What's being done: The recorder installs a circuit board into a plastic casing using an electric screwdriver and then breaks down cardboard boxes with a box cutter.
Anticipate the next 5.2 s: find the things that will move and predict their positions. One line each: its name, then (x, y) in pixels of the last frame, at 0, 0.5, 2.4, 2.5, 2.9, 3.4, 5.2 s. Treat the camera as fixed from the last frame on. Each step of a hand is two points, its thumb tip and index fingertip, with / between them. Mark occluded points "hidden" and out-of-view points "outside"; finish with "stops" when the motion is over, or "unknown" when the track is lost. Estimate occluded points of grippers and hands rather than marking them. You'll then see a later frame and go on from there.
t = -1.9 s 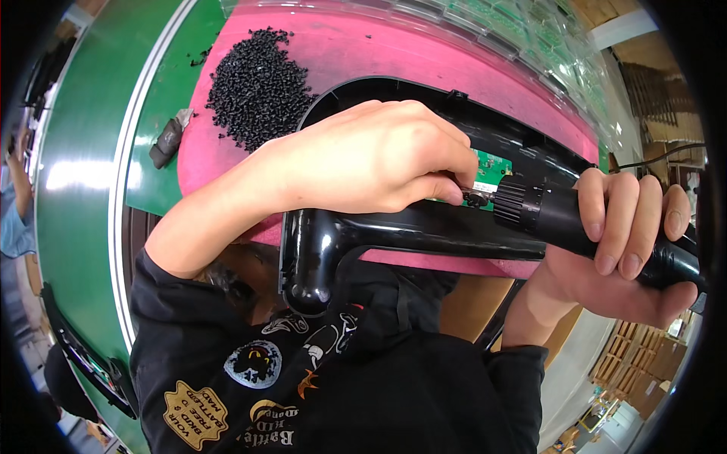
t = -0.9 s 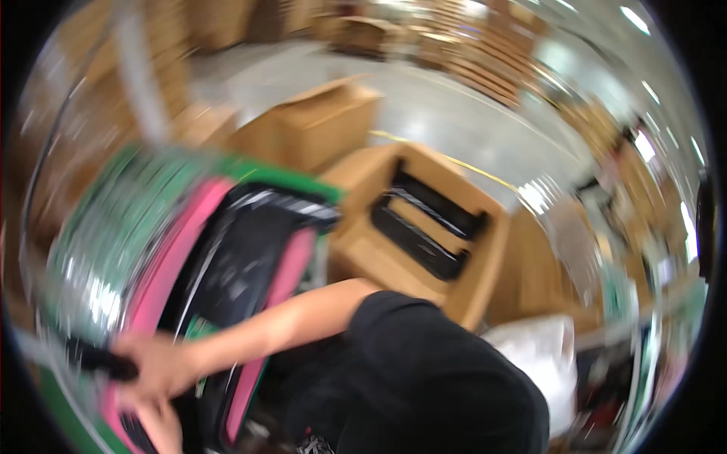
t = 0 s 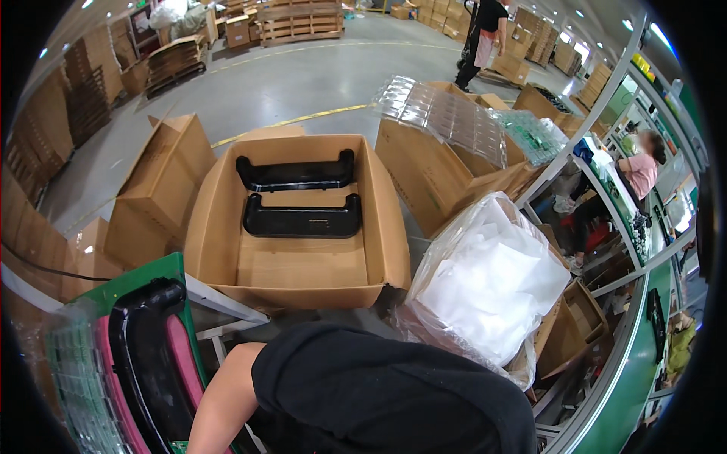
black electric screwdriver: hidden hidden hidden hidden (105, 377) (115, 395) (121, 376)
black plastic casing: (148, 369) (147, 368) (147, 379) (155, 390) outside outside hidden

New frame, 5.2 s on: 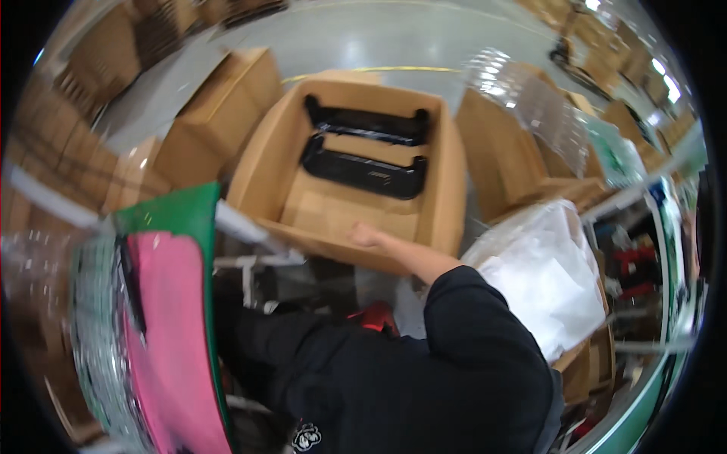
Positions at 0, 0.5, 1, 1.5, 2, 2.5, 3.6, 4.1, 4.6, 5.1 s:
black plastic casing: (363, 171) (363, 171) (357, 174) (335, 168) (214, 220) (196, 367) (204, 365) (201, 380) stops
green circuit board: hidden hidden hidden hidden hidden hidden (84, 328) (159, 392) (207, 399) (198, 390)
right hand: (346, 239)/(344, 242) (363, 227)/(370, 213) (380, 208)/(378, 195) (331, 167)/(328, 172) (257, 261)/(201, 237) (175, 361)/(160, 364) (77, 321)/(71, 329) (135, 369)/(130, 371) (214, 381)/(180, 367) (197, 367)/(171, 364)

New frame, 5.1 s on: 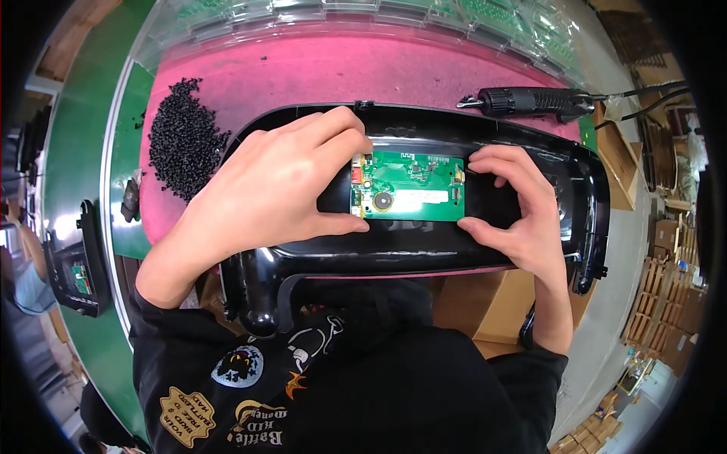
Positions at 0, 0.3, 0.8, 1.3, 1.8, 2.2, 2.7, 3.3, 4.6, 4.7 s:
black electric screwdriver: (530, 102) (530, 102) (530, 102) (530, 102) (546, 98) (550, 67) (562, 86) (532, 107) (554, 76) (552, 89)
green circuit board: (409, 186) (408, 187) (416, 182) (417, 175) (422, 152) (422, 152) (422, 152) (422, 152) (426, 139) (430, 141)
left hand: (347, 214)/(366, 150) (344, 214)/(362, 148) (353, 215)/(362, 150) (349, 206)/(359, 141) (240, 63)/(237, 53) (246, 69)/(240, 67) (340, 58)/(351, 46) (388, 108)/(396, 91) (390, 149)/(390, 133) (390, 147)/(390, 129)
right hand: (473, 220)/(483, 170) (469, 218)/(478, 169) (473, 217)/(480, 166) (471, 210)/(477, 155) (582, 106)/(583, 86) (580, 43)/(593, 35) unknown

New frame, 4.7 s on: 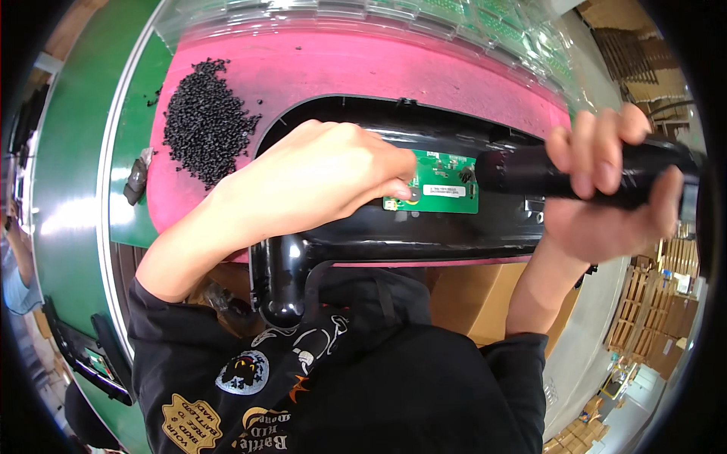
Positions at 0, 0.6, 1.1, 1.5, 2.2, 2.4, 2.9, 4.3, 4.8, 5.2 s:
black electric screwdriver: (579, 173) (554, 169) (550, 139) (533, 123) (541, 164) (537, 172) (566, 175) hidden outside (570, 184)
left hand: (391, 195)/(390, 169) (402, 185)/(407, 148) (383, 123)/(361, 121) (370, 132)/(364, 123) (382, 171)/(384, 153) (382, 171)/(385, 157) (384, 206)/(393, 175) (369, 224)/(380, 188) (334, 213)/(328, 204) (367, 247)/(363, 233)
right hand: (679, 190)/(631, 130) (694, 231)/(658, 139) (637, 113)/(537, 65) (606, 88)/(502, 56) (687, 201)/(631, 116) (686, 206)/(625, 118) (627, 195)/(533, 154) outside/(369, 389) unknown

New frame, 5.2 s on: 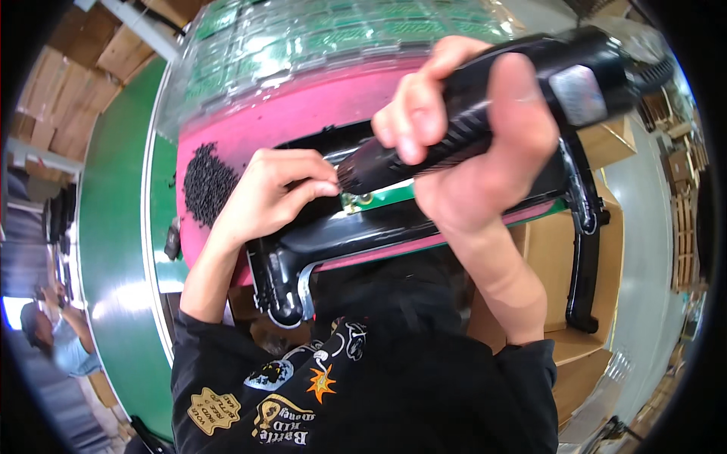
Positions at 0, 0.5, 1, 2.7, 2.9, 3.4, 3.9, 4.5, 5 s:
black electric screwdriver: (483, 104) (550, 121) (541, 114) hidden (503, 71) stops
black plastic casing: (409, 204) (409, 204) (385, 193) (88, 248) (92, 229) hidden hidden hidden hidden
left hand: (333, 190)/(328, 181) (327, 208)/(301, 123) (290, 139)/(279, 114) (84, 302)/(82, 282) (91, 272)/(89, 259) (281, 137)/(281, 119) (526, 313)/(558, 245) (535, 286)/(540, 283) (519, 282)/(515, 276)
right hand: (535, 65)/(434, 64) (557, 72)/(473, 78) (513, 92)/(452, 94) (419, 286)/(419, 275) (428, 256)/(435, 254) (506, 302)/(525, 292) (497, 300)/(502, 300) (496, 304)/(501, 302) (540, 295)/(543, 297)

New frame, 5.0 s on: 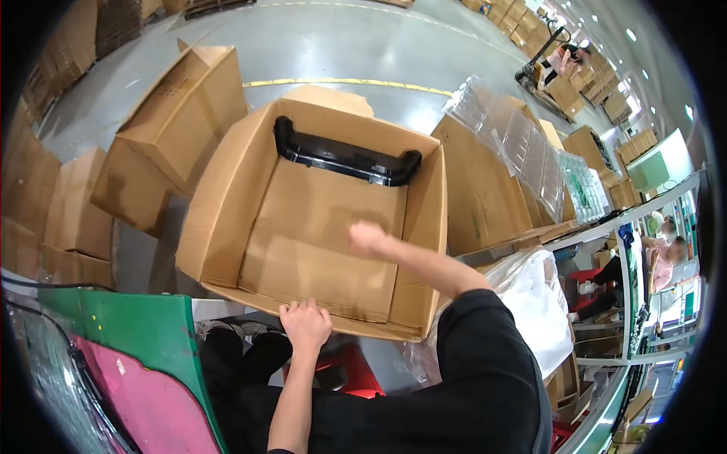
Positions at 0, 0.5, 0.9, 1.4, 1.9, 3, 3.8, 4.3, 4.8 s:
black plastic casing: (346, 157) (345, 155) (342, 156) (331, 172) (328, 204) (374, 169) outside outside outside
large open cardboard box: (324, 221) (321, 214) (317, 212) (310, 216) (324, 214) (303, 271) (303, 271) hidden hidden
left hand: (320, 308)/(313, 310) (322, 306)/(317, 308) (321, 306)/(317, 308) (319, 308)/(313, 308) (322, 303)/(317, 305) (370, 342)/(339, 291) unknown
right hand: (351, 247)/(355, 238) (368, 169)/(375, 148) (369, 163)/(373, 140) (352, 174)/(353, 164) (348, 217)/(352, 210) (415, 195)/(404, 192) outside unknown

